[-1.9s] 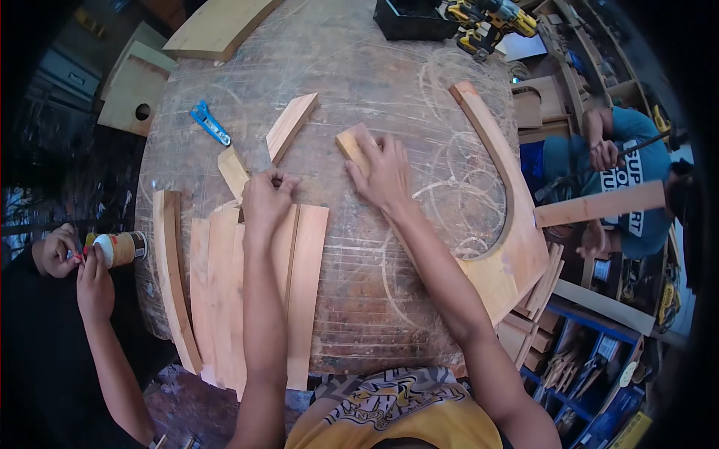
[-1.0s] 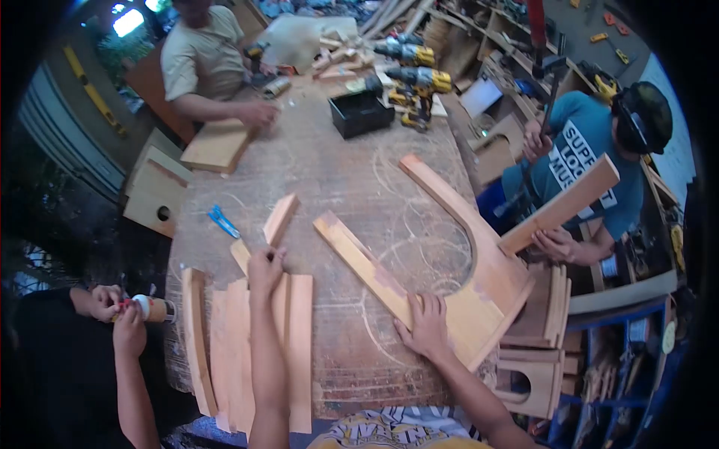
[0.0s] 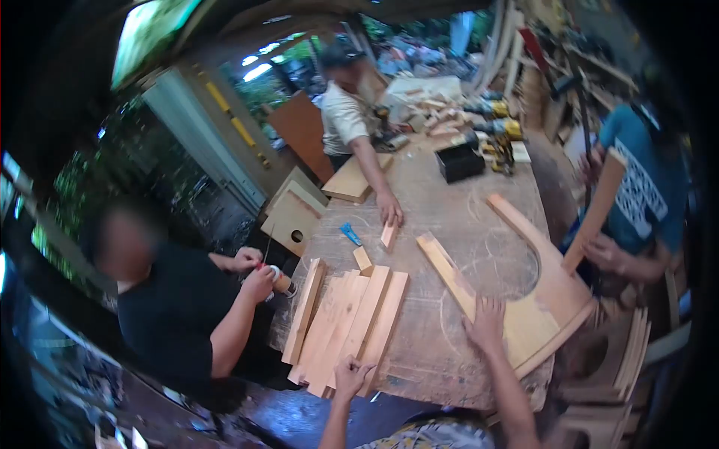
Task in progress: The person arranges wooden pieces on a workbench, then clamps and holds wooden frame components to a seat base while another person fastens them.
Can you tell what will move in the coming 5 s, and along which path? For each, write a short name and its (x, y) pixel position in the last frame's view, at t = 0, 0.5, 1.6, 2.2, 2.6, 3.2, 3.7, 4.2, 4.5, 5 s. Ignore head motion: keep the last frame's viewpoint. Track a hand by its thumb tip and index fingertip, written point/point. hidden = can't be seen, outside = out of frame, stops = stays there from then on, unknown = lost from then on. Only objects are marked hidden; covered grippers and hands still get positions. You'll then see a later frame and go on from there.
left hand: (373, 361)/(361, 369) (398, 444)/outside outside outside outside outside outside (404, 399)/(401, 399) (408, 372)/(405, 374) (408, 370)/(406, 372)
right hand: (465, 316)/(482, 293) (467, 361)/(466, 357) (464, 394)/(471, 374) (458, 410)/(472, 380) (483, 430)/(481, 411) (535, 379)/(553, 366) (534, 383)/(553, 372) (530, 386)/(552, 366) (529, 386)/(550, 365) (530, 387)/(551, 370)

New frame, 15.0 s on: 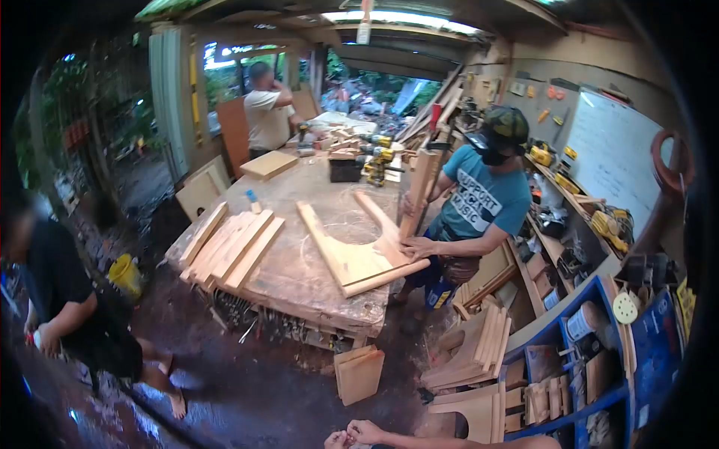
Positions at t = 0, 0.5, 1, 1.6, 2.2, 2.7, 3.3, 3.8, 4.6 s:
left hand: (342, 433)/(346, 434) outside outside (317, 383)/(317, 388) (322, 239)/(321, 240) (336, 202)/(337, 203) (352, 203)/(352, 203) (338, 211)/(334, 224) (401, 340)/(406, 338)
right hand: (347, 430)/(349, 431) (339, 428)/(348, 432) (350, 409)/(356, 412) (377, 294)/(376, 299) (373, 292)/(382, 283) (378, 286)/(391, 288) (379, 289)/(391, 289) (379, 287)/(391, 289) (372, 295)/(391, 292)

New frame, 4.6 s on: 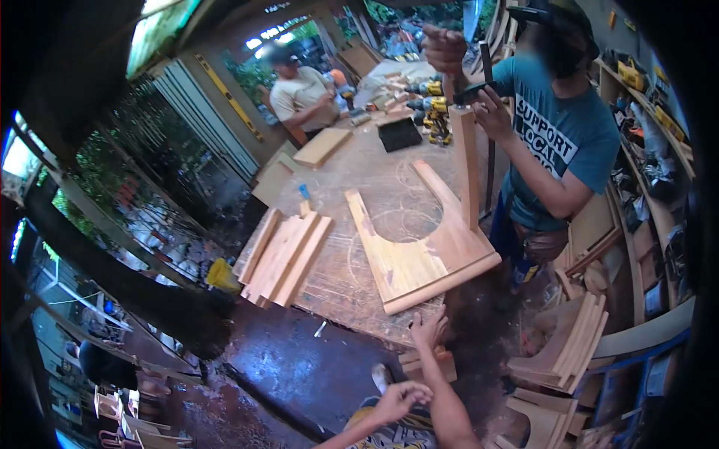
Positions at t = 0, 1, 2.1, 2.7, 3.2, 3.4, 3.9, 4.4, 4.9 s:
U-shaped wooden chair frame panel: (427, 256) (427, 256) (427, 256) (427, 256) (427, 256) (421, 257) (418, 179) stops
left hand: (419, 390)/(428, 387) outside outside (358, 358)/(349, 361) (344, 289)/(339, 292) (345, 286)/(343, 289) (346, 281)/(344, 283) (339, 275)/(341, 278) (335, 273)/(335, 268)
right hand: (418, 312)/(445, 305) (425, 440)/(428, 436) (361, 420)/(369, 417) (391, 282)/(393, 281) (366, 265)/(384, 249) (367, 269)/(385, 250) (386, 144)/(388, 135) (388, 236)/(389, 233) (400, 280)/(400, 277)

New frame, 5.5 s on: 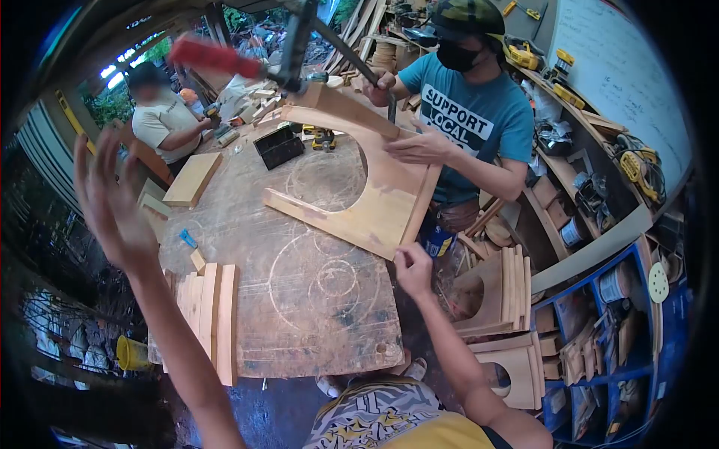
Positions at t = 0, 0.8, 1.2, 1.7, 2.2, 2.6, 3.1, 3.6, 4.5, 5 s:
U-shaped wooden chair frame panel: (382, 200) (382, 200) (382, 200) (382, 200) (382, 200) (382, 200) (382, 200) (359, 224) stops
bar clamp with red handle: (331, 39) (331, 39) (331, 39) (331, 39) (331, 39) (331, 39) (206, 221) (218, 271) (233, 272) (231, 270)
left hand: (101, 186)/(97, 135) (311, 307)/(306, 290) (300, 346)/(293, 339) (301, 347)/(295, 343) (301, 343)/(295, 343) (275, 341)/(275, 337) (173, 424)/(165, 391) (236, 431)/(213, 422) (251, 438)/(237, 447) (246, 438)/(236, 443)
right hand: (398, 253)/(397, 250) (363, 322)/(363, 310) (362, 319)/(362, 316) (360, 313)/(364, 310) (363, 315)/(366, 310) (363, 314)/(366, 311) (365, 313)/(365, 310) (401, 201)/(423, 178) (390, 201)/(402, 189) (391, 201)/(401, 193)

